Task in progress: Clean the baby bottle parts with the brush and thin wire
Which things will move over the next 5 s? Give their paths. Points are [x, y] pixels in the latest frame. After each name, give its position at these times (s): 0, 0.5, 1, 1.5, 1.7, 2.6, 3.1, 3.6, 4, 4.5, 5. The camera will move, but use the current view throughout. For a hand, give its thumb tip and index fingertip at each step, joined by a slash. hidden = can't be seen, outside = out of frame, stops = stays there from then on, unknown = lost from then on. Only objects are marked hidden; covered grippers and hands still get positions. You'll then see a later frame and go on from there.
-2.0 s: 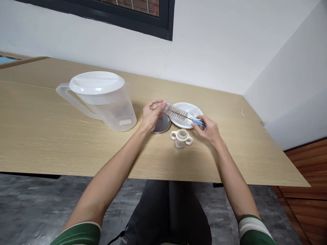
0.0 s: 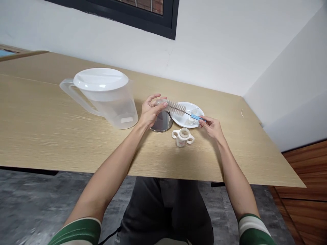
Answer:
clear plastic bottle cap: [160, 103] [163, 107] [160, 103] [161, 104] [162, 104] [164, 105] [166, 109] [164, 104] [161, 105] [160, 104] [164, 107]
left hand: [167, 104]/[159, 96] [169, 108]/[163, 97] [165, 100]/[158, 95] [167, 103]/[160, 97] [168, 105]/[161, 97] [170, 108]/[163, 97] [171, 113]/[167, 98] [169, 108]/[163, 96] [164, 99]/[159, 99] [165, 102]/[160, 98] [169, 109]/[164, 98]
right hand: [199, 121]/[196, 118] [200, 120]/[198, 117] [199, 120]/[197, 116] [200, 120]/[198, 116] [202, 120]/[198, 117] [205, 118]/[202, 114] [208, 116]/[203, 119] [203, 117]/[201, 114] [202, 118]/[199, 115] [200, 120]/[195, 116] [206, 116]/[200, 115]

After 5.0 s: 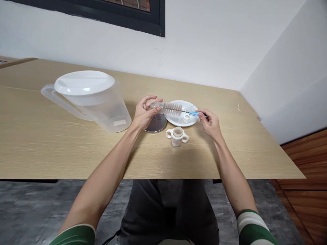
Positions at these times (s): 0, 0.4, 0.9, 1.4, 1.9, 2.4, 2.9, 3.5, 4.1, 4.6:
left hand: [161, 108]/[155, 98] [164, 110]/[158, 99] [159, 104]/[153, 98] [159, 101]/[154, 101] [160, 104]/[154, 98] [159, 102]/[153, 99] [164, 107]/[156, 97] [162, 106]/[154, 97] [161, 105]/[153, 97] [160, 103]/[153, 99]
right hand: [199, 114]/[194, 112] [203, 110]/[196, 120] [199, 112]/[193, 116] [202, 111]/[203, 107] [204, 110]/[202, 119] [201, 111]/[202, 109] [205, 109]/[204, 112] [202, 110]/[202, 118] [202, 110]/[201, 118] [203, 110]/[204, 107]

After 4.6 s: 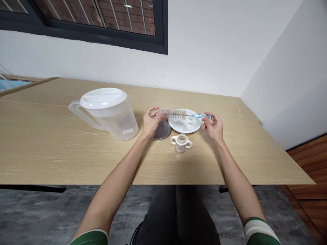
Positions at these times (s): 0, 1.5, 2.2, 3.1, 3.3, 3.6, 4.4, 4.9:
bottle brush with blue handle: [188, 115] [185, 116] [185, 120] [183, 118] [184, 119] [184, 119] [199, 108] [200, 108]
clear plastic bottle cap: [163, 113] [160, 113] [160, 112] [157, 112] [159, 112] [158, 111] [158, 124] [159, 125]
left hand: [165, 113]/[158, 108] [162, 110]/[157, 109] [165, 112]/[158, 107] [160, 109]/[154, 108] [161, 110]/[153, 107] [161, 110]/[154, 106] [162, 121]/[160, 116] [162, 120]/[159, 115]
right hand: [204, 117]/[205, 114] [196, 122]/[198, 120] [196, 121]/[197, 125] [193, 125]/[196, 123] [196, 123]/[196, 129] [192, 127]/[194, 129] [204, 118]/[206, 126] [205, 117]/[207, 125]

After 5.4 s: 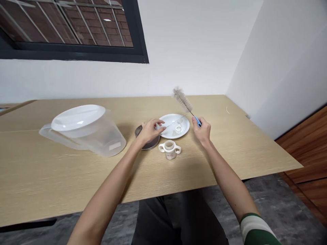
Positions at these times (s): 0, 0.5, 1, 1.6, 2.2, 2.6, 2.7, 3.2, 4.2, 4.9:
bottle brush with blue handle: [188, 108] [189, 107] [187, 108] [187, 110] [186, 110] [181, 113] [179, 113] [174, 117] [172, 125] [172, 124]
clear silicone bottle nipple: hidden [173, 128] [162, 123] [147, 124] [142, 124] [145, 125] [147, 126] [147, 127] [150, 125] [151, 126]
left hand: [165, 128]/[164, 125] [172, 135]/[176, 129] [166, 126]/[164, 120] [150, 123]/[146, 121] [138, 119]/[141, 124] [143, 122]/[141, 123] [145, 122]/[143, 123] [146, 123]/[145, 124] [152, 127]/[148, 122] [151, 126]/[147, 125]
right hand: [193, 118]/[195, 125] [194, 117]/[196, 124] [193, 118]/[196, 125] [192, 119]/[195, 126] [192, 119]/[195, 126] [189, 120]/[191, 126] [188, 121]/[189, 125] [184, 127]/[186, 125] [183, 128]/[181, 128] [183, 128]/[182, 127]

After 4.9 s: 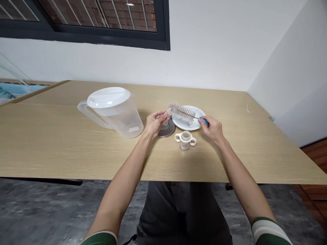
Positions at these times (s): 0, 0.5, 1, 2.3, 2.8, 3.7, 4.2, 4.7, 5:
bottle brush with blue handle: [189, 115] [188, 116] [190, 113] [191, 110] [190, 113] [186, 114] [187, 113] [194, 110] [193, 110]
right hand: [200, 120]/[199, 120] [198, 122]/[197, 121] [201, 119]/[200, 120] [202, 118]/[202, 118] [200, 120]/[200, 119] [198, 121]/[198, 120] [200, 120]/[200, 119] [204, 117]/[205, 117] [203, 118]/[204, 117]

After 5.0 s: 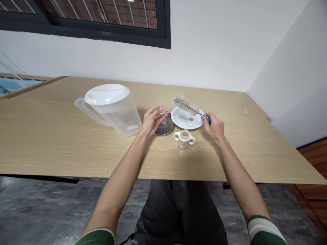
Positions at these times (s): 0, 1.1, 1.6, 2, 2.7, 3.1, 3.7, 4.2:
left hand: [163, 110]/[162, 106] [167, 112]/[164, 111] [165, 110]/[161, 108] [169, 115]/[164, 108] [165, 113]/[166, 114] [168, 114]/[168, 110] [165, 109]/[161, 107] [166, 110]/[165, 111]

